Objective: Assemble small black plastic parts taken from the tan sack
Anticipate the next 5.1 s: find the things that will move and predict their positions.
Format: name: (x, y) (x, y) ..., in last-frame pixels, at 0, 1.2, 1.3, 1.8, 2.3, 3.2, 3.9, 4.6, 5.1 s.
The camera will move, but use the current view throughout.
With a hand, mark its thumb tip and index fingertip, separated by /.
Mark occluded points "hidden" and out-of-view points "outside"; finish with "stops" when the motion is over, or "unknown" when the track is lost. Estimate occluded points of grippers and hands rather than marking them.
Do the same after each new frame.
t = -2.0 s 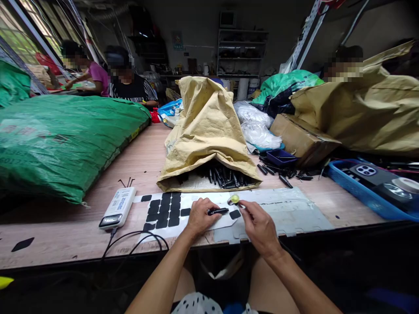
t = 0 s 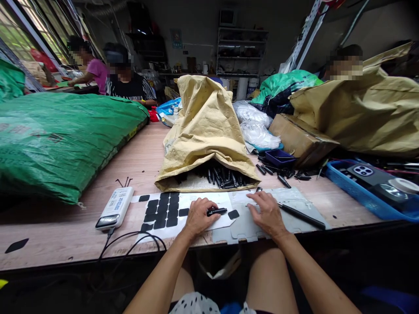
small mallet with yellow-green head and black handle: (288, 208) (288, 208) (288, 208) (288, 208) (288, 208) (266, 222) (257, 233) (290, 213) (290, 212)
black plastic barrel part: (217, 211) (216, 210) (216, 211) (217, 210) (217, 210) (216, 210) (217, 210) (217, 208) (237, 258)
left hand: (218, 215)/(217, 210) (218, 213)/(218, 209) (218, 213)/(218, 209) (218, 214)/(218, 209) (218, 213)/(218, 209) (219, 213)/(219, 209) (219, 213)/(218, 209) (216, 206)/(217, 210) (234, 258)/(235, 254)
right hand: (252, 203)/(248, 196) (239, 210)/(236, 205) (239, 210)/(235, 205) (235, 210)/(230, 203) (240, 208)/(236, 201) (255, 209)/(251, 204) (245, 218)/(239, 209) (275, 200)/(274, 196) (275, 200)/(274, 197)

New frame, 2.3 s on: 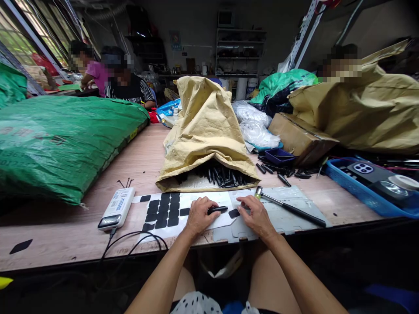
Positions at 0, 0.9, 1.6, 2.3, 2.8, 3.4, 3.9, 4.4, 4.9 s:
small mallet with yellow-green head and black handle: (289, 207) (266, 220) (257, 231) (290, 211) stops
black plastic barrel part: (217, 209) (216, 209) (217, 209) (218, 207) (237, 257) (232, 261) hidden hidden hidden
left hand: (219, 213)/(218, 208) (219, 212)/(219, 208) (219, 212)/(219, 208) (216, 205)/(217, 209) (234, 256)/(236, 252) (233, 267)/(231, 270) (236, 179)/(232, 182) unknown
right hand: (240, 207)/(236, 201) (254, 208)/(251, 202) (245, 217)/(239, 208) (275, 198)/(274, 195) stops

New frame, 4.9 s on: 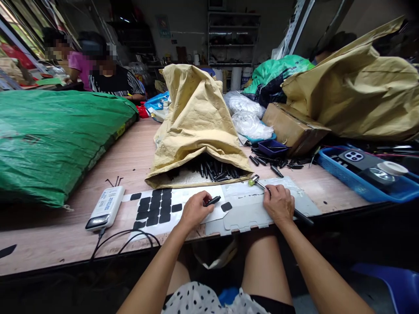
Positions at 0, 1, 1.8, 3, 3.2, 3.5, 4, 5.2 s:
small mallet with yellow-green head and black handle: (282, 201) (275, 206) (249, 229) (289, 205) stops
left hand: (212, 205)/(212, 201) (212, 208)/(212, 205) (212, 208)/(211, 205) (210, 203)/(211, 207) (210, 202)/(211, 207) (209, 200)/(209, 209) (209, 200)/(209, 209) (209, 250)/(214, 264)
right hand: (267, 190)/(267, 188) (259, 192)/(257, 190) (239, 214)/(227, 203) (215, 207)/(219, 209) (215, 206)/(220, 210) (217, 209)/(220, 206) (218, 205)/(220, 207) (243, 194)/(242, 194)

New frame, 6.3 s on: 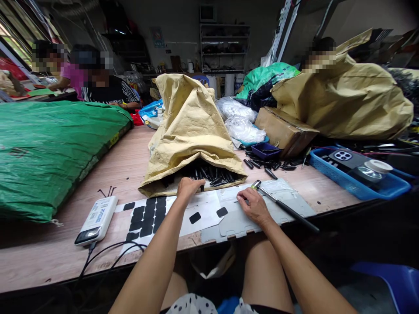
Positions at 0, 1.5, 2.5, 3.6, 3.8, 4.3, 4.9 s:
small mallet with yellow-green head and black handle: (285, 207) (244, 232) (287, 206) stops
black plastic barrel part: (200, 186) (207, 212) stops
left hand: (204, 183)/(199, 189) (207, 216)/(209, 212) (207, 210)/(208, 213) (207, 211)/(209, 214) (206, 211)/(209, 214) (204, 213)/(206, 210) (209, 215)/(209, 213)
right hand: (239, 197)/(238, 198) (234, 222)/(221, 211) (228, 211)/(227, 205) (214, 214)/(218, 217) stops

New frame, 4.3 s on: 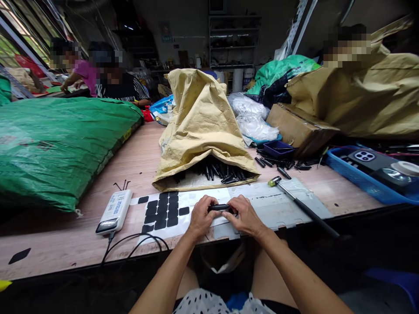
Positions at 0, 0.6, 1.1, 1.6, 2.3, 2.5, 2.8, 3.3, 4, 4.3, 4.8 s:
black plastic barrel part: (220, 208) (222, 209) (221, 210) (221, 210) (220, 208) (218, 205) (243, 274) hidden hidden hidden hidden
black plastic barrel part: hidden hidden hidden hidden hidden hidden hidden hidden hidden (223, 178) (227, 207)
left hand: (217, 209)/(218, 207) (221, 212)/(221, 210) (221, 211)/(221, 209) (222, 213)/(222, 211) (221, 211)/(221, 208) (218, 207)/(220, 206) (239, 273)/(239, 271) (235, 266)/(238, 267) (227, 178)/(226, 179) (223, 179)/(222, 180) (227, 209)/(225, 204)
right hand: (224, 213)/(230, 213) (225, 211)/(229, 214) (223, 214)/(227, 214) (225, 212)/(229, 216) (293, 157)/(349, 131) (280, 167)/(299, 149) (271, 193)/(271, 188) stops

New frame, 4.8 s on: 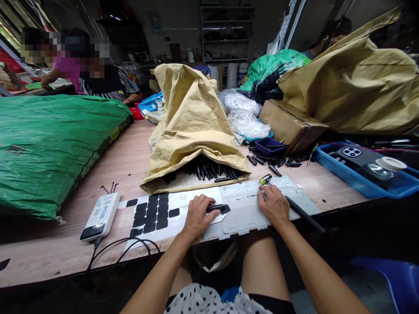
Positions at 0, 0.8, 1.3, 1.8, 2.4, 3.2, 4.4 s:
small mallet with yellow-green head and black handle: (292, 204) (275, 212) (242, 231) (263, 222) (293, 206) stops
right hand: (261, 192)/(259, 188) (259, 197)/(256, 191) (231, 217)/(218, 206) (248, 206)/(242, 195) (230, 206)/(230, 200) (217, 210)/(220, 211) (217, 209)/(221, 212)

